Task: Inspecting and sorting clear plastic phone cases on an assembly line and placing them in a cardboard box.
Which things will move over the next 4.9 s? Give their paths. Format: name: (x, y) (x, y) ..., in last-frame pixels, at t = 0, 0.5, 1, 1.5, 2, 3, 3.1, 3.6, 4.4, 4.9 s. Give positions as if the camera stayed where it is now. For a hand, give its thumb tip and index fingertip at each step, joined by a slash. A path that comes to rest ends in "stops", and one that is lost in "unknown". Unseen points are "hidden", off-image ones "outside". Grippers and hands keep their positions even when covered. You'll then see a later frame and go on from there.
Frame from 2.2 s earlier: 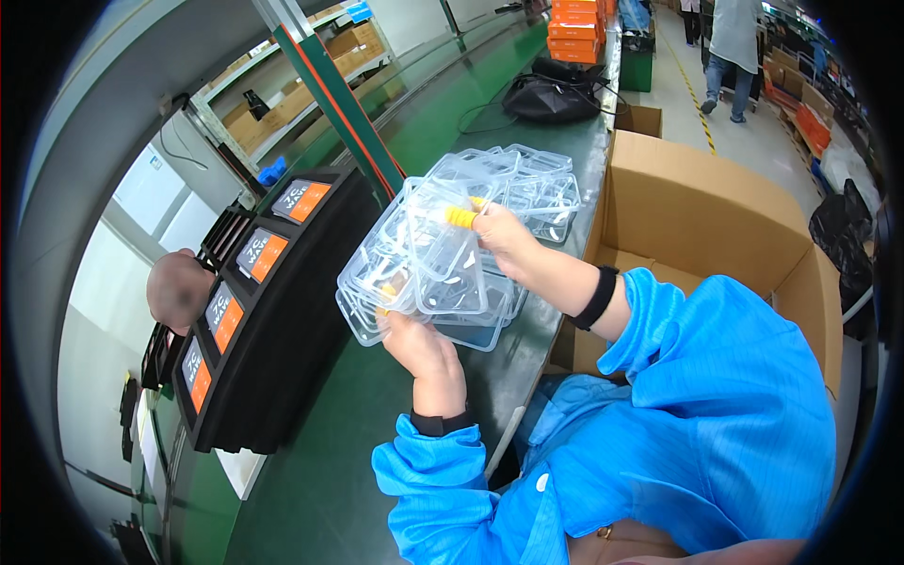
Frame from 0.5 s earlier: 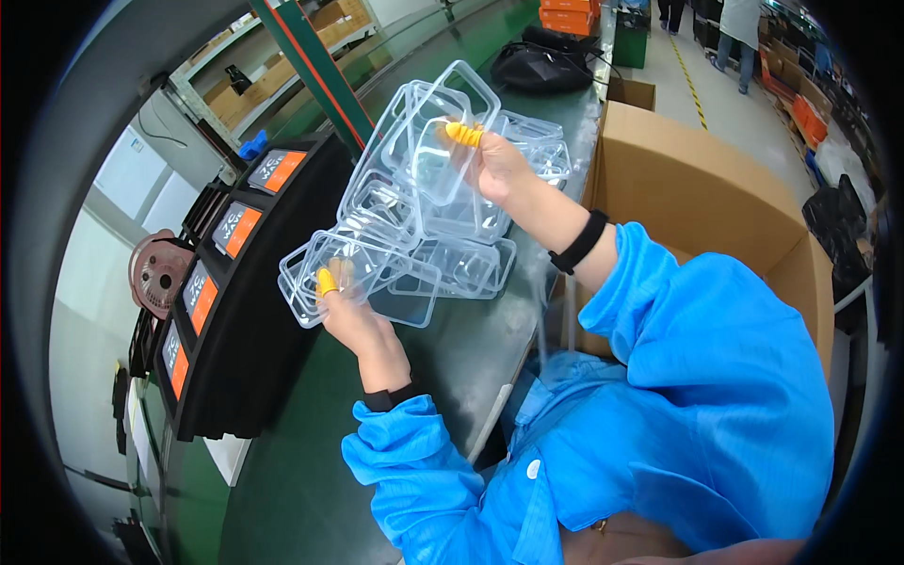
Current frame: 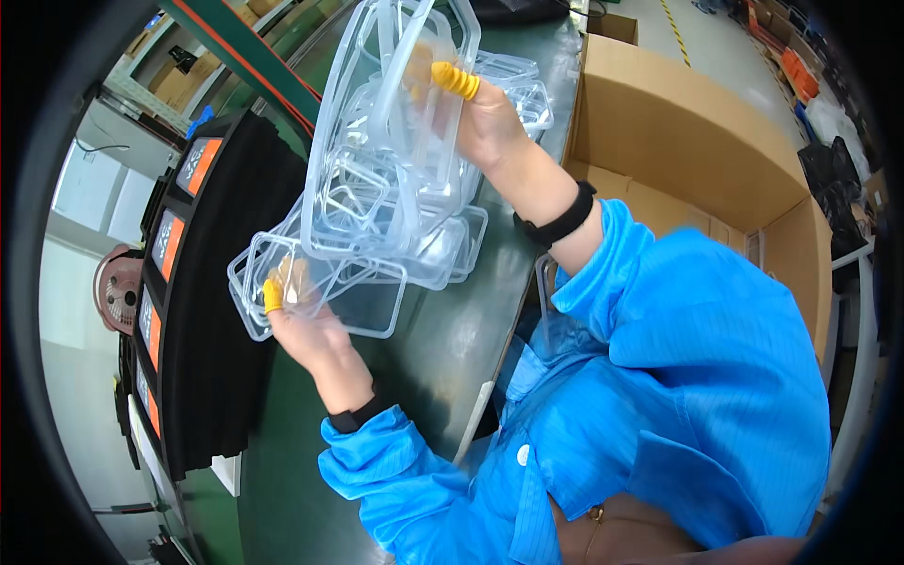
large bunch of clear phone cases: (388, 127) (388, 118) (375, 116) (404, 80) outside (340, 186) stops
small bunch of clear phone cases: (311, 287) (361, 293) (361, 293) (361, 293) (361, 293) (361, 293) (361, 293) (354, 245) (361, 223) (379, 221)
clear phone case: (554, 304) (554, 304) (487, 283) (413, 260) (340, 238) (352, 259) (350, 257) (358, 274) (369, 270) (379, 282)
left hand: (264, 288)/(271, 264) (306, 254)/(285, 286) (543, 295)/(518, 267) (533, 281)/(519, 266) (265, 252)/(268, 237) (317, 235)/(300, 255) (312, 237)/(299, 254) (317, 252)/(309, 243) (355, 254)/(331, 247) (366, 254)/(344, 247)
right hand: (443, 69)/(420, 52) (432, 69)/(411, 56) (422, 63)/(397, 59) (437, 65)/(416, 53) outside (388, 229)/(343, 191) (397, 266)/(347, 236) (400, 294)/(369, 269) (419, 252)/(392, 239) (411, 173)/(402, 138)

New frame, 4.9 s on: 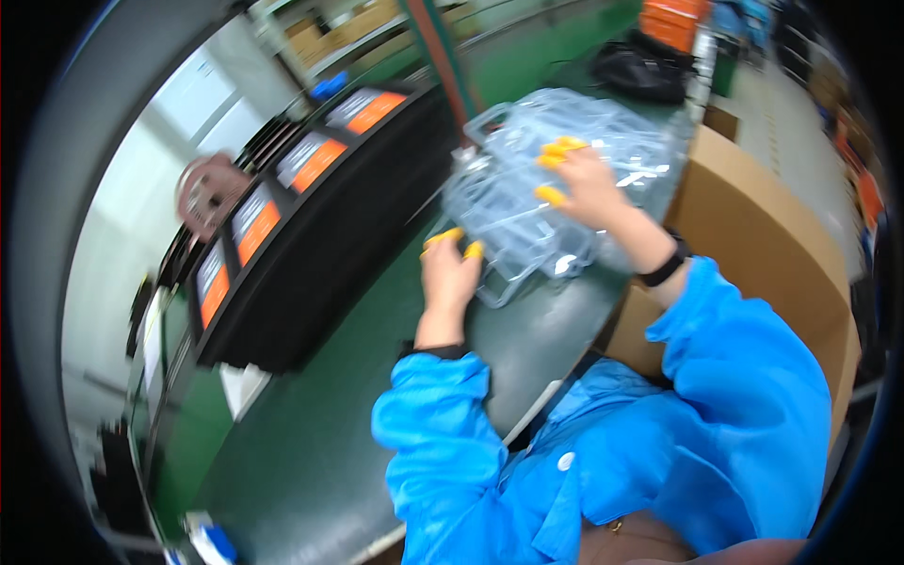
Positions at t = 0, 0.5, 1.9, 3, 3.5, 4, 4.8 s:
clear phone case: (487, 268) (478, 251) (431, 341) (488, 362) (507, 380) (538, 321) (457, 336)
left hand: (477, 245)/(457, 232) (466, 252)/(441, 241) (429, 360)/(395, 331) (411, 368)/(398, 338) (349, 384)/(338, 368) (345, 478)/(307, 467) (393, 331)/(402, 319)
right hand: (544, 191)/(546, 160) (542, 222)/(522, 195) (467, 334)/(431, 314) (505, 340)/(482, 329) (539, 338)/(516, 329) (540, 311)/(526, 311) (506, 324)/(484, 300)

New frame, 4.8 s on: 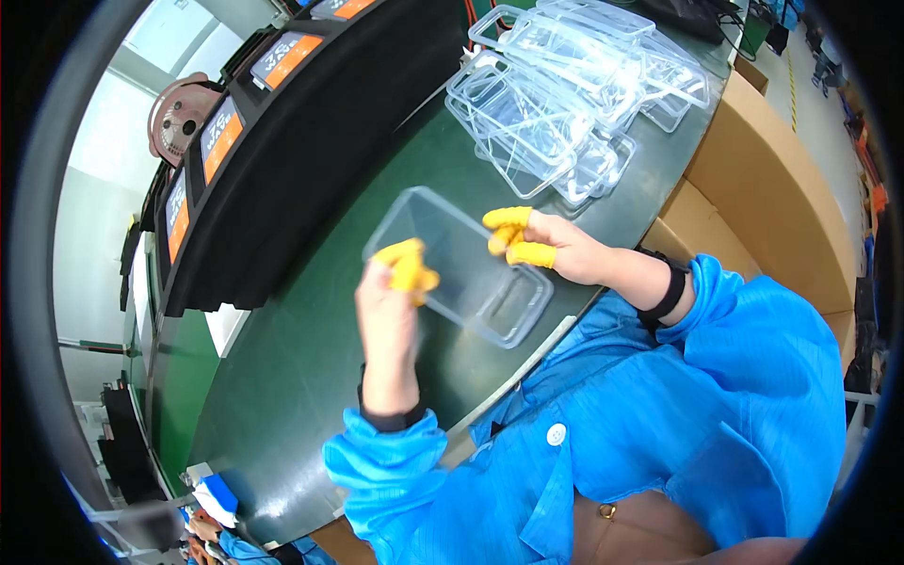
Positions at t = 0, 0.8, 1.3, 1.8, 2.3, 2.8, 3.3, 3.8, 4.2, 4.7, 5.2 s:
clear phone case: (459, 266) (351, 279) (466, 266) (402, 240) stops
clear phone case: hidden hidden hidden hidden (590, 88) (539, 297) (497, 95) (520, 131) (509, 108) hidden hidden
left hand: (383, 261)/(394, 245) (327, 334)/(330, 307) (369, 320)/(351, 299) (404, 281)/(376, 273) unknown
right hand: (515, 252)/(490, 223) (563, 182)/(562, 138) (534, 238)/(522, 206) (540, 169)/(541, 120) (637, 60)/(611, 60) (620, 280)/(610, 264) (588, 102)/(582, 89) (531, 191)/(527, 140) (504, 151)/(505, 122) (524, 227)/(498, 192) (564, 193)/(515, 168)

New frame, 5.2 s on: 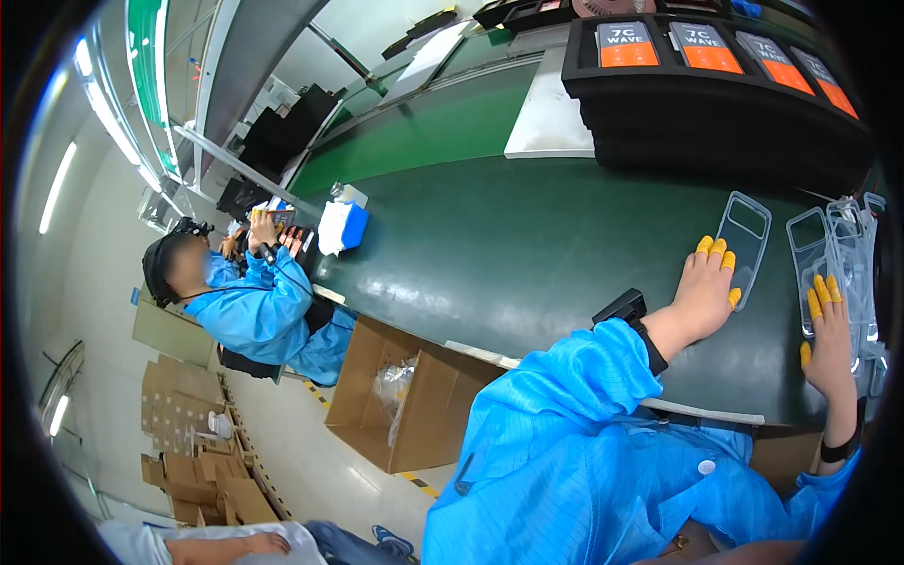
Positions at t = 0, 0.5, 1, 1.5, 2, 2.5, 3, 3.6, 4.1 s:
clear phone case: (815, 268) (839, 265) (860, 365) (798, 376) (786, 316) (783, 317) (795, 321) (788, 312) (790, 310)
right hand: (824, 355)/(826, 305) (871, 315)/(871, 288) unknown

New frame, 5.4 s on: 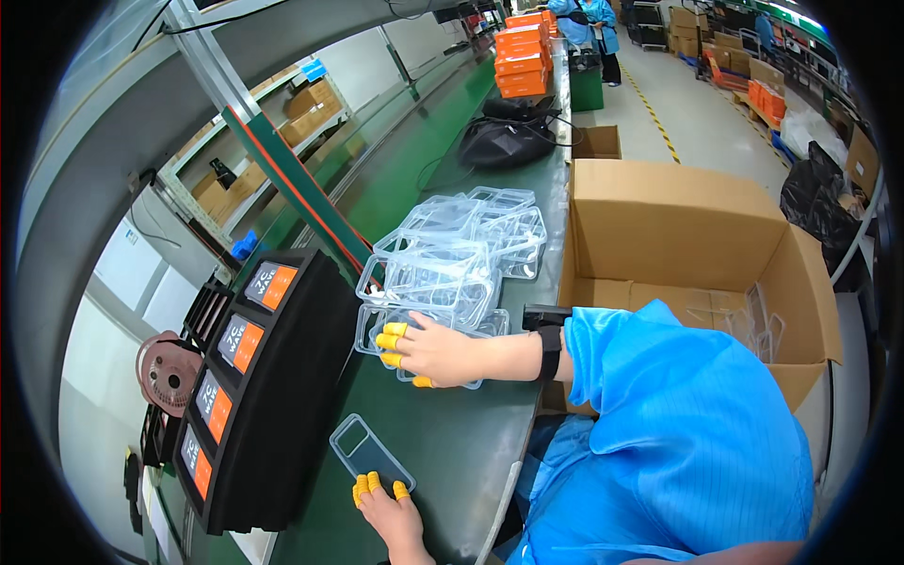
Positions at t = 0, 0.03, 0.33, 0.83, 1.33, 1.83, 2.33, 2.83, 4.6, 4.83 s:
left hand: (397, 490)/(371, 478) (396, 491)/(371, 479) (395, 489)/(371, 478) (390, 487)/(369, 479) (410, 463)/(382, 455) unknown
right hand: (416, 378)/(389, 354) (416, 384)/(390, 362) (426, 404)/(398, 379) (418, 393)/(408, 389) (463, 344)/(429, 347) (454, 353)/(427, 341) (442, 433)/(405, 417) (444, 441)/(408, 417) (429, 474)/(397, 454) (432, 473)/(406, 454)

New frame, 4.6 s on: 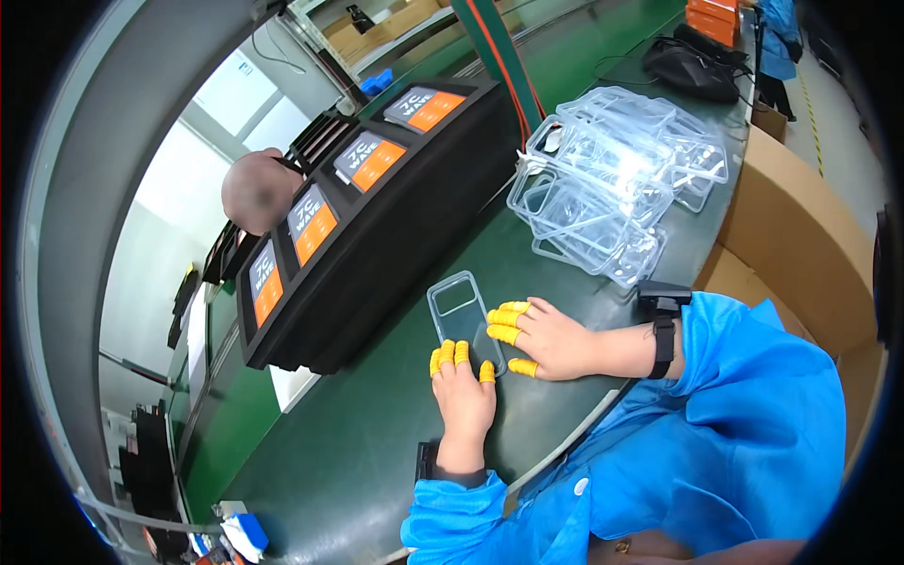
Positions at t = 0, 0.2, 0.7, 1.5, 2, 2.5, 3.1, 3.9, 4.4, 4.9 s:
right hand: (515, 365)/(494, 332) (516, 365)/(499, 335) (502, 371)/(488, 343) (498, 306)/(502, 261) (535, 275)/(538, 233) (543, 300)/(539, 283) (548, 316)/(547, 301) (551, 315)/(547, 299) stops

